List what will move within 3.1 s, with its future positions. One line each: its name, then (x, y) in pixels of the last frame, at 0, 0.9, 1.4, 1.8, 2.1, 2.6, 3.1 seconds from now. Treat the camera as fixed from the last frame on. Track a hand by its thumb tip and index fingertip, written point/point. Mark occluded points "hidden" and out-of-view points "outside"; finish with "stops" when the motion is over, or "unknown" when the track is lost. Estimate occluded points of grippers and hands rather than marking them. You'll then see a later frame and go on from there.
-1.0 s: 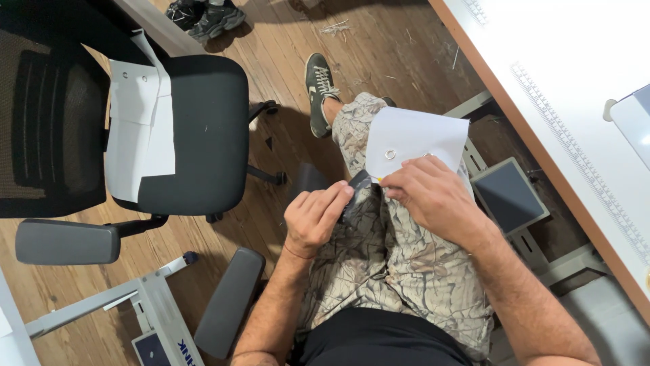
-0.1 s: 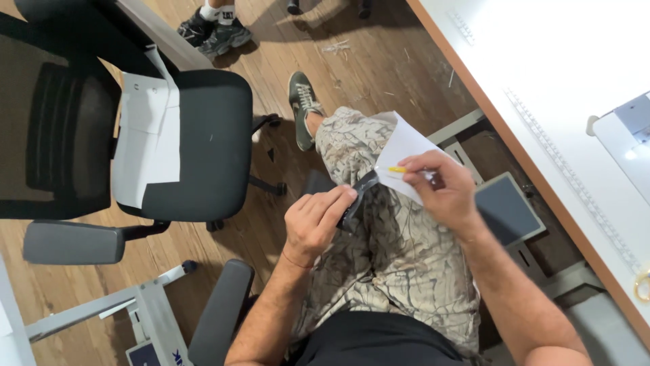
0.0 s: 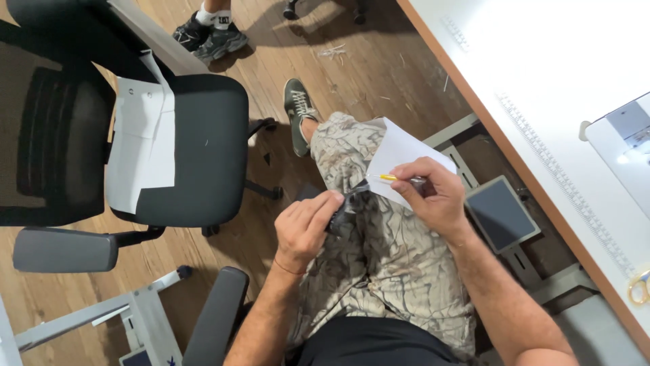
white fabric piece with eyelet: (406, 159) (386, 161) (389, 158) (378, 162) (376, 161) (375, 159) (383, 176)
black fabric piece: (340, 206) (311, 214) (326, 223) (339, 229) (338, 234) stops
yellow-tipped seam ripper: (400, 179) (359, 194) (370, 192) (385, 188) (381, 191) (379, 178) (347, 177)
left hand: (325, 218)/(344, 197) (310, 217)/(322, 200) (320, 306)/(335, 234) (355, 197)/(335, 191) (345, 198)/(335, 195) (337, 197)/(335, 198) (343, 204)/(340, 203)
right hand: (390, 181)/(398, 174) (352, 209)/(353, 202) (375, 203)/(368, 193) (375, 193)/(367, 186) (357, 195)/(362, 187) (365, 181)/(368, 175) (338, 163)/(346, 175)

